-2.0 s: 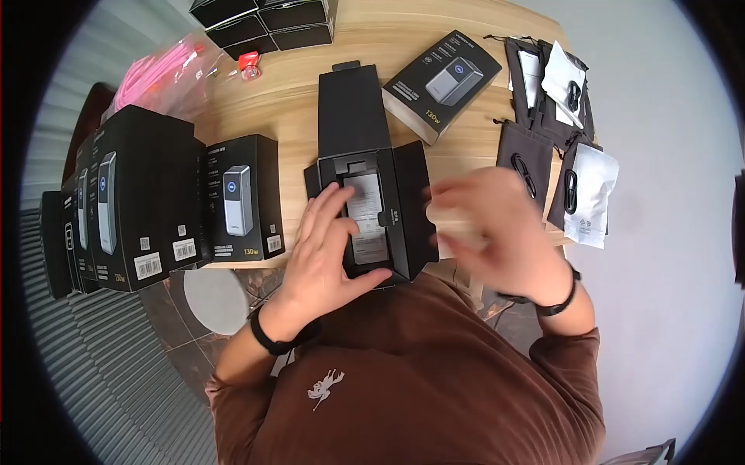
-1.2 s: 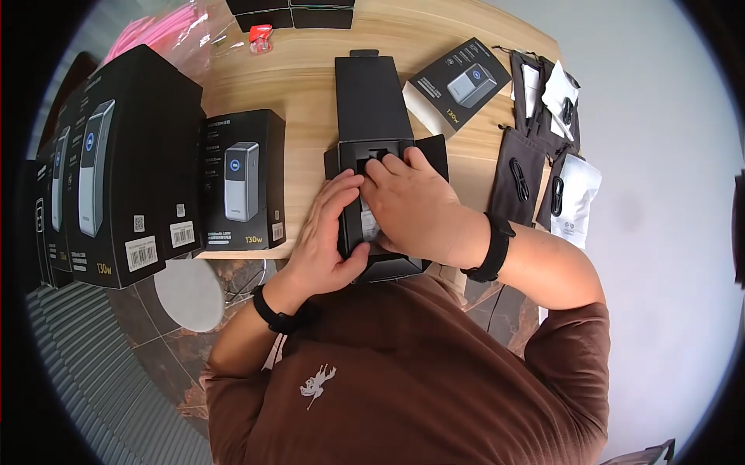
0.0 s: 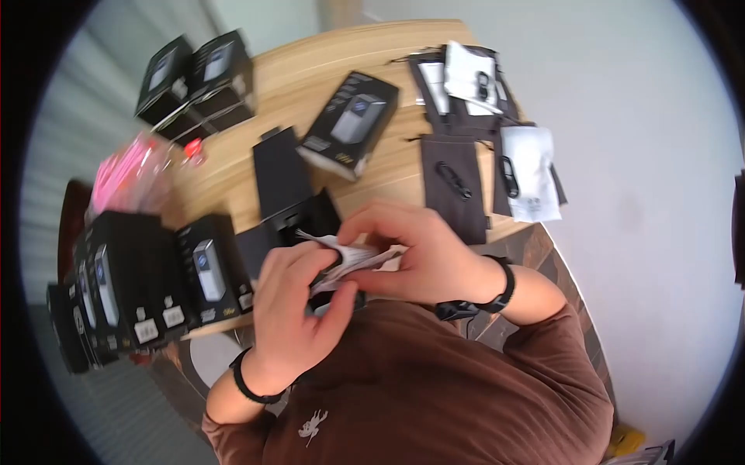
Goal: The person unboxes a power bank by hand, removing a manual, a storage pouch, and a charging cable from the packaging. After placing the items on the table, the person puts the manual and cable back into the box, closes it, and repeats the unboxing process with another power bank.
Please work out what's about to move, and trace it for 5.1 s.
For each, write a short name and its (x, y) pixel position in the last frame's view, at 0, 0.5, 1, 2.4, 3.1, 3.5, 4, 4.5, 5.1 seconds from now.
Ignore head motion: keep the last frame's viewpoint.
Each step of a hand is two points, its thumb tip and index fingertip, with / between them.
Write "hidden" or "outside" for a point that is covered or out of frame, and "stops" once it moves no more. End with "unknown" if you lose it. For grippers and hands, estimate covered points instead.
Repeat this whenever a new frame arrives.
black inner box with smiley lid: (297, 227) (297, 227) (297, 227) (297, 227) (297, 255) (292, 261) (269, 264) (286, 263) (288, 257)
white paper manual leaflets: (349, 260) (423, 197) (448, 178) (459, 187) stops
coiled black charging cable: (453, 179) (453, 179) (494, 152) (467, 184) stops
left hand: (343, 284)/(330, 256) (413, 207)/(406, 175) (449, 184)/(435, 169) (298, 320)/(285, 318) (327, 337)/(281, 284) (322, 331)/(309, 301) (316, 324)/(297, 291) (312, 320)/(284, 289) (309, 317)/(279, 286)
right hand: (355, 279)/(349, 242) (486, 168)/(506, 147) (489, 178)/(496, 164) (399, 257)/(397, 224) (323, 277)/(310, 260) (324, 219)/(325, 185) (266, 286)/(235, 264) (323, 318)/(302, 296) (317, 314)/(294, 294)

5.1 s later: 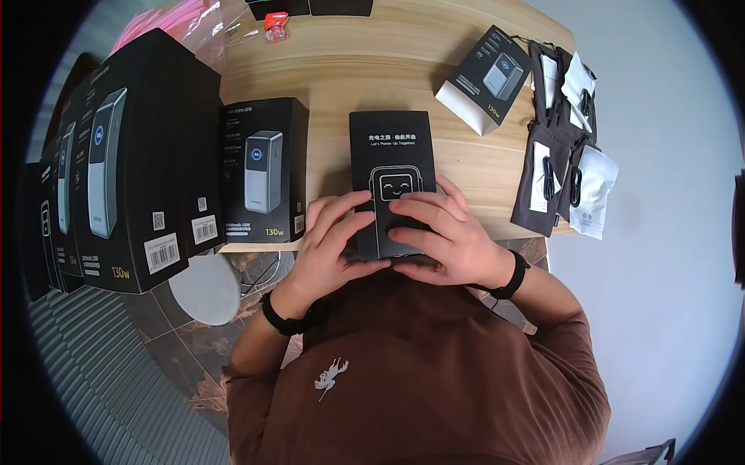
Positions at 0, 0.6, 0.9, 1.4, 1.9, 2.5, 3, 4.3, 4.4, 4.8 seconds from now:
black inner box with smiley lid: (393, 186) (393, 178) (393, 179) (389, 183) (424, 192) hidden (36, 230) stops
black 130W box sleeve: (485, 79) (485, 79) (485, 79) (485, 79) (485, 79) (485, 79) (485, 79) (485, 79) (496, 68) (451, 73)
left hand: (382, 261)/(373, 217) (380, 259)/(384, 243) (383, 260)/(389, 250) (387, 256)/(374, 199) (401, 291)/(402, 252) unknown
right hand: (405, 261)/(398, 233) (409, 257)/(398, 238) (411, 257)/(398, 242) (423, 269)/(420, 247) (434, 261)/(461, 189) unknown

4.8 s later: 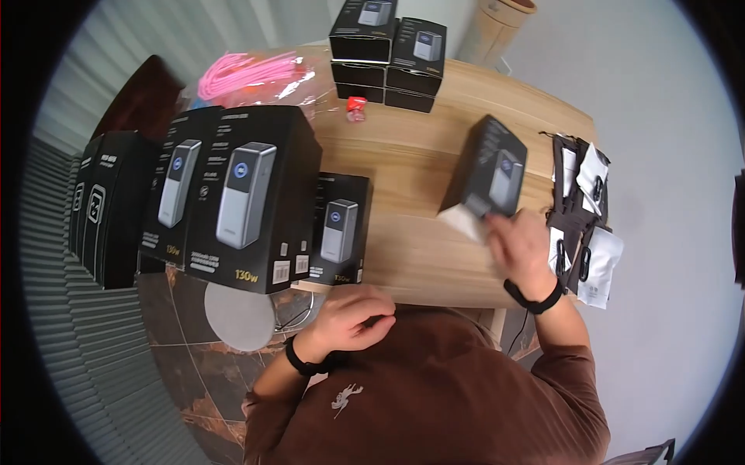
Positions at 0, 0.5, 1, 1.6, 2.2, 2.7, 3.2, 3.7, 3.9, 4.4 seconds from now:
black 130W box sleeve: (488, 177) (341, 220) (343, 224) (337, 224) (337, 224) (345, 226) (357, 225) (373, 215) (387, 211) (385, 203)
tall stack of black sleeves: (250, 196) (250, 196) (250, 196) (250, 196) (250, 196) (250, 196) (250, 196) (254, 195) (288, 179) (309, 145)
tall stack of black sleeves: (178, 184) (178, 184) (178, 184) (178, 184) (178, 184) (178, 184) (178, 184) (173, 187) (195, 173) (215, 132)
left hand: (390, 319)/(389, 311) (376, 369)/(372, 357) (375, 368)/(372, 350) (357, 358)/(353, 344) (334, 344)/(317, 339) (245, 291)/(224, 287) (252, 278)/(221, 270) (256, 266)/(249, 254) (268, 264)/(263, 250) (275, 238)/(271, 221)
right hand: (492, 228)/(491, 218) (359, 295)/(337, 282) (372, 298)/(356, 291) (391, 273)/(396, 265) (387, 148)/(376, 139) (355, 158)/(345, 165) (400, 208)/(394, 185) (386, 266)/(379, 214) (396, 256)/(388, 209) (399, 229)/(394, 184)

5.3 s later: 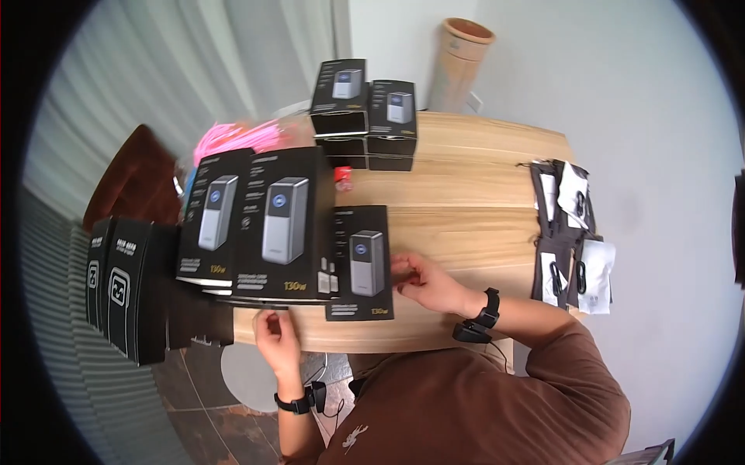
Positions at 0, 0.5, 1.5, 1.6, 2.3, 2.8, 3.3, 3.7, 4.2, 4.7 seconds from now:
black 130W box sleeve: (392, 108) (394, 108) (464, 182) (480, 220) (473, 281) (473, 298) (472, 307) (474, 306) (509, 249) (515, 227)
black inner box with smiley lid: hidden hidden hidden hidden hidden (436, 338) (432, 334) (436, 326) (456, 314) (449, 309)
left hand: (281, 315)/(277, 317) (385, 340)/(390, 339) (399, 357)/(401, 353) (421, 364)/(425, 354) (452, 346)/(426, 292) (450, 343)/(420, 293) (452, 346)/(422, 294) (446, 346)/(419, 299) (442, 355)/(416, 309) (441, 361)/(417, 313)
right hand: (400, 287)/(390, 262) (408, 137)/(431, 137) (480, 198)/(469, 198) (494, 242)/(485, 231) (521, 265)/(529, 243) (499, 274)/(496, 268) (504, 279)/(502, 272) (510, 274)/(507, 268) (529, 208)/(526, 205) (529, 186)/(529, 175)

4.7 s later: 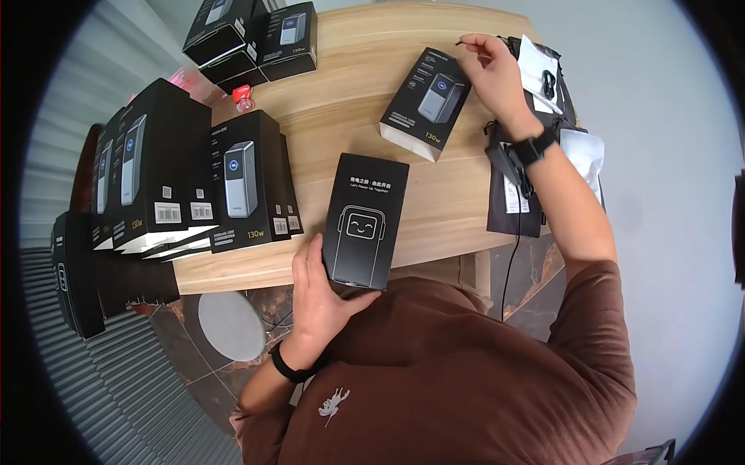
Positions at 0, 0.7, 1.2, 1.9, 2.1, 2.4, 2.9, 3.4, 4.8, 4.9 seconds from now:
black inner box with smiley lid: (364, 222) (371, 218) (369, 212) (368, 206) (369, 215) (376, 215) (372, 216) (372, 215) (355, 166) (355, 166)
dark drawstring storage pouch: hidden hidden hidden (375, 213) (375, 213) (375, 213) (374, 213) (374, 231) (394, 218) (396, 218)
left hand: (369, 290)/(316, 232) (349, 283)/(331, 237) (365, 257)/(348, 209) (326, 236)/(322, 194) (331, 241)/(336, 220) (344, 240)/(349, 223) (379, 293)/(375, 282) (379, 283)/(384, 276) (388, 285)/(397, 241) (392, 283)/(392, 233)
right hand: (461, 55)/(461, 43) (418, 265)/(405, 216) (384, 103)/(395, 101) (379, 237)/(366, 221) (398, 261)/(395, 245) (428, 238)/(434, 228) (401, 216)/(385, 194) (364, 203)/(362, 181) (427, 176)/(418, 173) (436, 170)/(424, 178)

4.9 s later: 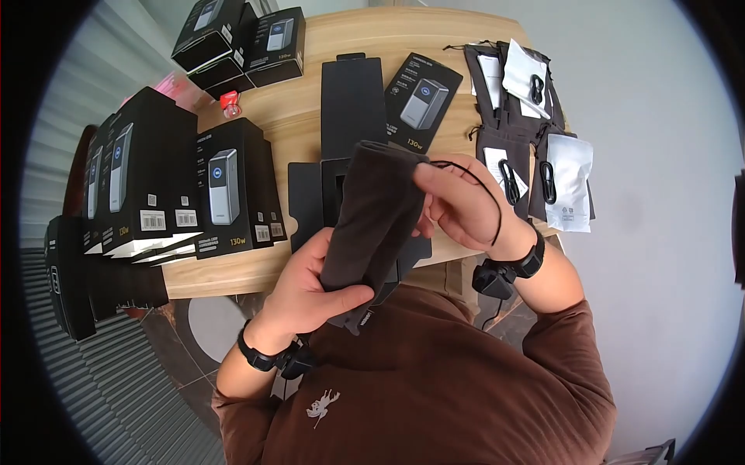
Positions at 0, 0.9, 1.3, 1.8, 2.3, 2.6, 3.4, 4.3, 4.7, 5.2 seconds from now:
dark drawstring storage pouch: (372, 227) (377, 227) (363, 216) (379, 259) (402, 254) (410, 245) (448, 229) (523, 180) stops
white plastic cable bag: hidden hidden hidden hidden hidden hidden (486, 289) (575, 201) (439, 216) (421, 227)
left hand: (370, 291)/(370, 241) (326, 254)/(325, 226) (282, 239)/(250, 226) (299, 232)/(280, 208) (342, 192)/(347, 206) (371, 215)/(371, 213) (397, 223)/(405, 198) (443, 301)/(457, 280) (442, 257)/(419, 189) (426, 253)/(388, 177)
right hand: (413, 179)/(401, 187) (460, 166)/(465, 156) (457, 206)/(459, 202) (460, 249)/(439, 250) (436, 263)/(418, 227) (425, 252)/(408, 211) (494, 303)/(440, 280) (583, 171)/(563, 159) (434, 233)/(427, 165) (435, 237)/(433, 158)

